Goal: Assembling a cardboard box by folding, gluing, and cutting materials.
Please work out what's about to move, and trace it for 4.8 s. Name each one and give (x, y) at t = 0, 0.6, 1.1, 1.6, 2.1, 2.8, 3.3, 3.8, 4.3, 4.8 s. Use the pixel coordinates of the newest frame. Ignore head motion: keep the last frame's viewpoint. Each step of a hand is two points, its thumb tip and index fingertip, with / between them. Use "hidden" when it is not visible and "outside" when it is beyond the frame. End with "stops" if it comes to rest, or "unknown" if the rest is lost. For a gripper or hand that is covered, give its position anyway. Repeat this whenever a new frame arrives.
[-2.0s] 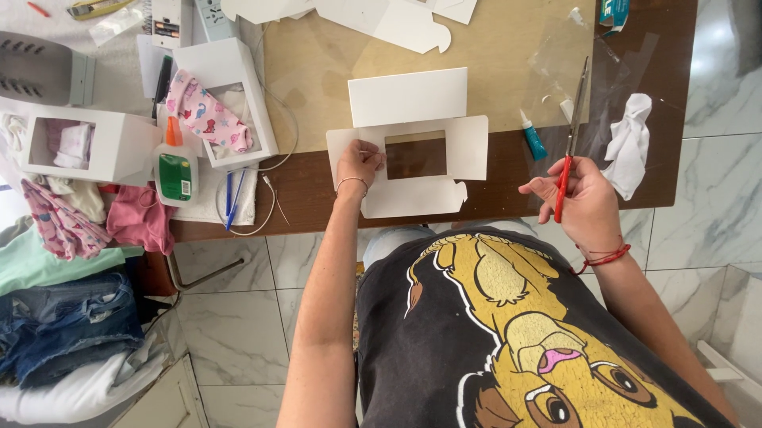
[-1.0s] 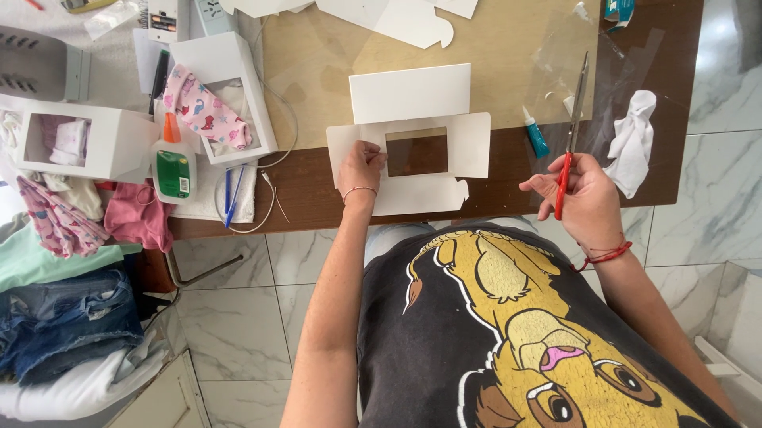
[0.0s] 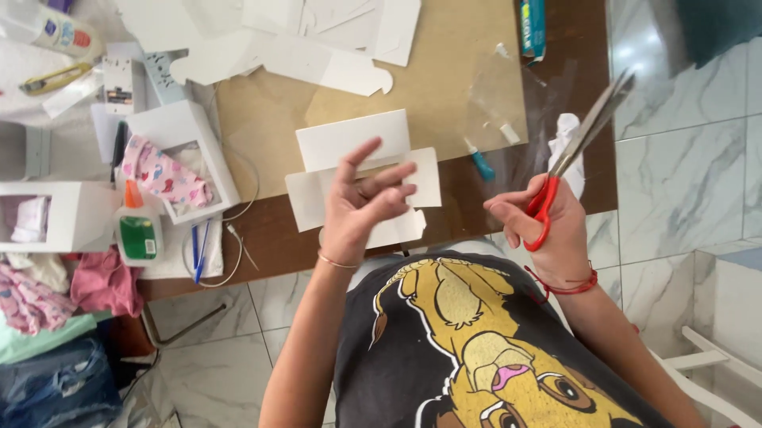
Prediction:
red-handled scissors: (560, 171) (498, 229) (495, 211) (496, 212) (517, 204) (537, 194) (540, 181) (541, 181) (524, 183) (517, 188)
small clear plastic rectangle: hidden hidden hidden hidden (486, 185) (506, 194) (511, 199) (512, 190) (474, 203) (413, 226)
left hand: (412, 197)/(387, 149) (404, 127)/(391, 124) (418, 145)/(404, 140) (427, 143)/(413, 140) (465, 156)/(455, 152) (486, 171)/(479, 164) (497, 185)/(490, 180) (494, 170)/(486, 168) (454, 193)/(440, 197) (395, 216)/(388, 224)
right hand: (496, 204)/(526, 193) (500, 278)/(475, 245) (476, 253)/(475, 225) (475, 242)/(482, 230) (487, 225)/(493, 222) (502, 213)/(510, 216) (516, 200)/(519, 204) (515, 196)/(521, 199) (519, 213)/(534, 194) (425, 212)/(426, 192)

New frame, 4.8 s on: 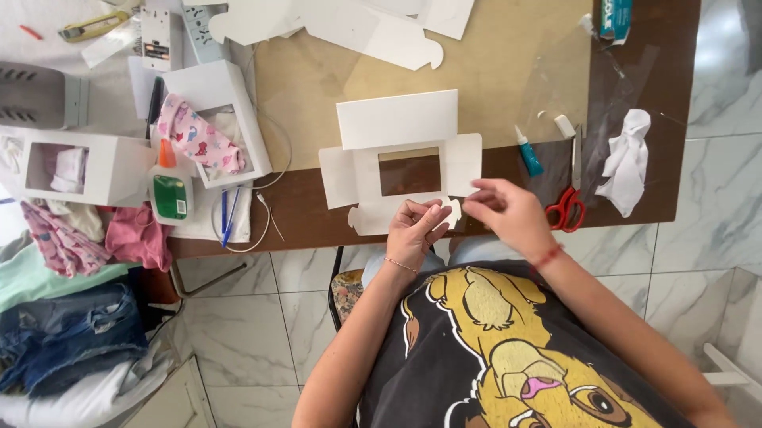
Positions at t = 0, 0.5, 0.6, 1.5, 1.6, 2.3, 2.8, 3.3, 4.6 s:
small clear plastic rectangle: (455, 216) (406, 175) (406, 174) (407, 173) (407, 173) (408, 173) (408, 172) (408, 173) (412, 232)
left hand: (437, 204)/(428, 211) (371, 199)/(364, 190) (369, 198)/(364, 191) (370, 191)/(363, 192) (370, 191)/(363, 192) (369, 194)/(362, 193) (369, 192)/(359, 189) (371, 194)/(360, 191) (394, 238)/(391, 239)
right hand: (471, 202)/(473, 181) (445, 168)/(446, 159) (445, 168)/(446, 160) (444, 167)/(450, 162) (443, 167)/(449, 163) (444, 167)/(448, 163) (444, 166)/(449, 164) (445, 167)/(451, 162) (537, 159)/(543, 152)

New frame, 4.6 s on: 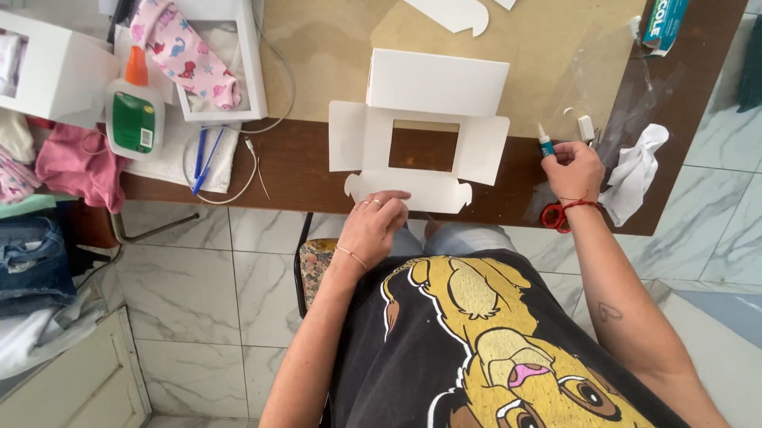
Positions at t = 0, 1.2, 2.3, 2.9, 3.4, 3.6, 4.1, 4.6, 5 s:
small clear plastic rectangle: (423, 214) (411, 230) hidden hidden hidden hidden hidden (416, 226) (408, 229)
small teal glue tube: (547, 145) (404, 174) (472, 183) (476, 176) (475, 171) (479, 160) (477, 148) (475, 126) (432, 125)
right hand: (548, 159)/(556, 153) (397, 175)/(398, 171) (465, 182)/(466, 181) (467, 176)/(468, 174) (468, 171)/(468, 168) (470, 161)/(470, 158) (471, 149)/(469, 147) (468, 129)/(469, 127) (428, 128)/(428, 120)

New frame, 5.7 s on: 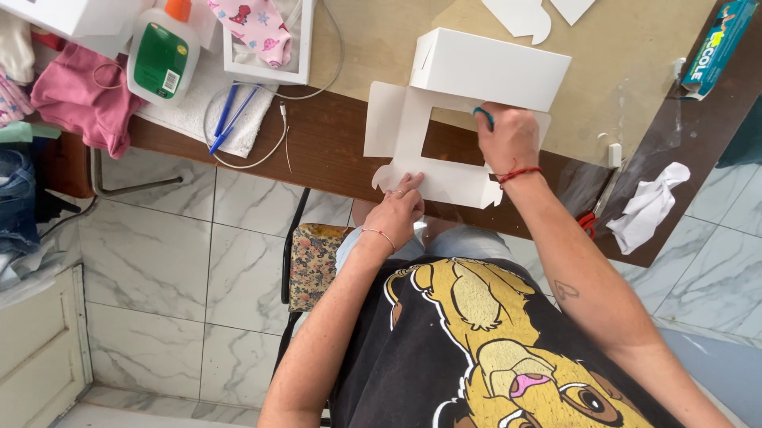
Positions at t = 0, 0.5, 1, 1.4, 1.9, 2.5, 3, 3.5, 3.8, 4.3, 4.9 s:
small clear plastic rectangle: (433, 226) hidden hidden hidden hidden hidden (460, 210) (487, 186) (482, 154) (471, 139) (469, 136)
small teal glue tube: (483, 115) (511, 124) (449, 133) (439, 140) (442, 124) (453, 166) (600, 147) stops
left hand: (420, 217)/(416, 212) (420, 216)/(417, 213) (421, 217)/(416, 213) (421, 216)/(416, 213) (420, 219)/(415, 215) (421, 217)/(416, 214) (415, 207)/(422, 206) (437, 172)/(441, 169) (433, 154)/(436, 151) (418, 144)/(413, 131) (422, 139)/(412, 131)
right hand: (479, 117)/(480, 116) (510, 127)/(512, 122) (448, 131)/(450, 126) (431, 140)/(435, 141) (435, 126)/(441, 130) (449, 164)/(449, 164) (596, 156)/(605, 146) (573, 154)/(559, 155) (542, 139)/(526, 140) (506, 136)/(513, 129) (498, 135)/(508, 129)

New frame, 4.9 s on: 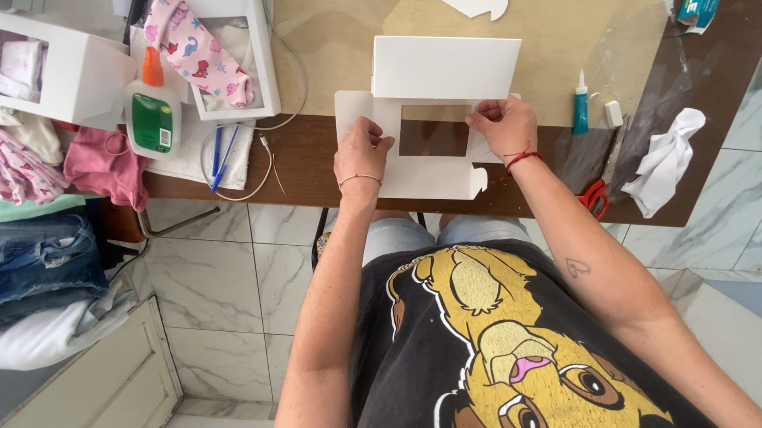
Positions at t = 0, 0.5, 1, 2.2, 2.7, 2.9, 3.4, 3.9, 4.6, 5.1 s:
white cloth: (664, 163) (664, 163) (664, 163) (664, 163) (664, 163) (664, 163) (664, 163) (664, 163) (694, 158) (388, 108)
left hand: (389, 143)/(378, 137) (390, 144)/(373, 136) (388, 143)/(372, 137) (392, 142)/(374, 137) (394, 143)/(376, 138) (393, 142)/(377, 138) (408, 135)/(412, 117) (405, 139)/(412, 117) (401, 149)/(414, 114) (410, 145)/(406, 119)
right hand: (470, 120)/(479, 112) (470, 119)/(489, 113) (468, 119)/(490, 112) (468, 120)/(490, 115) (468, 119)/(490, 118) (468, 119)/(490, 118) (436, 131)/(427, 114) (472, 129)/(462, 100) (671, 162)/(693, 156) (393, 107)/(376, 91)

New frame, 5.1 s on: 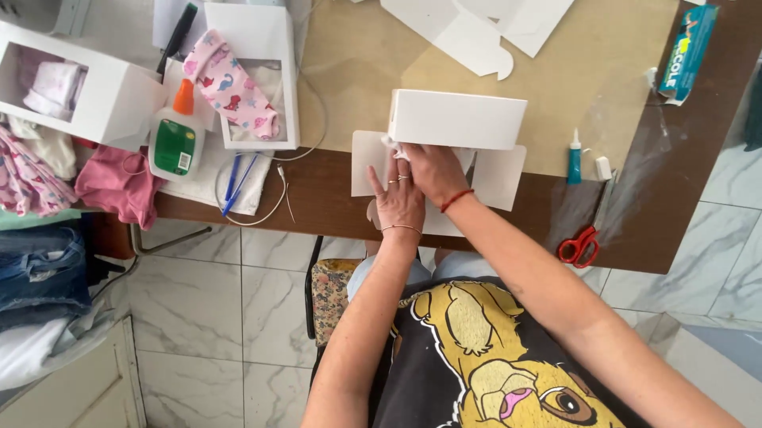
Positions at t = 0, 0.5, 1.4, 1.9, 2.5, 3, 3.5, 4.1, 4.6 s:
white cardboard box with window cutout: (446, 157) (447, 167) (441, 156) (447, 160) (439, 156) (443, 162) (445, 164) (446, 167) (472, 173)
white cloth: (402, 150) (520, 188) (436, 198) (412, 167) (441, 197) (453, 160) (549, 216) (666, 255) (666, 255)
left hand: (419, 184)/(417, 160) (414, 184)/(421, 160) (407, 166)/(417, 158) (387, 158)/(402, 144) (384, 169)/(392, 143) (388, 172)/(393, 143) (390, 178)/(397, 149) (383, 192)/(370, 191) (390, 192)/(385, 191)
right hand: (409, 150)/(395, 135) (467, 181)/(461, 171) (440, 204)/(442, 200) (415, 165)/(412, 154) (400, 191)/(400, 192) (468, 164)/(473, 165) (550, 205)/(552, 198) (585, 195)/(603, 195) (517, 193)/(527, 181)

